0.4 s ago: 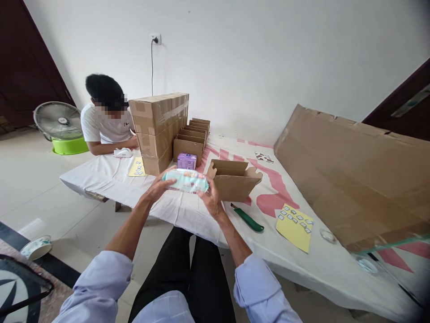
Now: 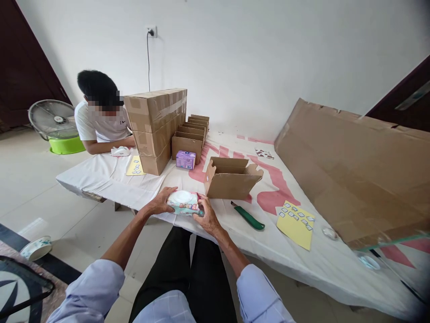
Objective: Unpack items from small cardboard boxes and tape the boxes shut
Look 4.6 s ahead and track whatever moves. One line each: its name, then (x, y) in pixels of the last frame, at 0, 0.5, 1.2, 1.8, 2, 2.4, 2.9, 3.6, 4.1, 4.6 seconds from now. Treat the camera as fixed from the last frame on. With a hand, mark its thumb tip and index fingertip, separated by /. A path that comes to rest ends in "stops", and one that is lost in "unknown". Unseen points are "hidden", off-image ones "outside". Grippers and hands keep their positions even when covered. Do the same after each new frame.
pink and teal wet wipes pack: (183, 203) (185, 205) (181, 205) (181, 205) (181, 205) (181, 205) (181, 205) (186, 172) (191, 171) (187, 171)
small open cardboard box: (232, 179) (232, 179) (193, 169) (182, 160) (182, 160) (185, 157) (189, 153) stops
left hand: (172, 212)/(177, 188) (173, 215)/(178, 193) (178, 179)/(171, 175) (185, 171)/(179, 177) (185, 170)/(178, 175) unknown
right hand: (194, 215)/(194, 205) (247, 186)/(263, 178) unknown

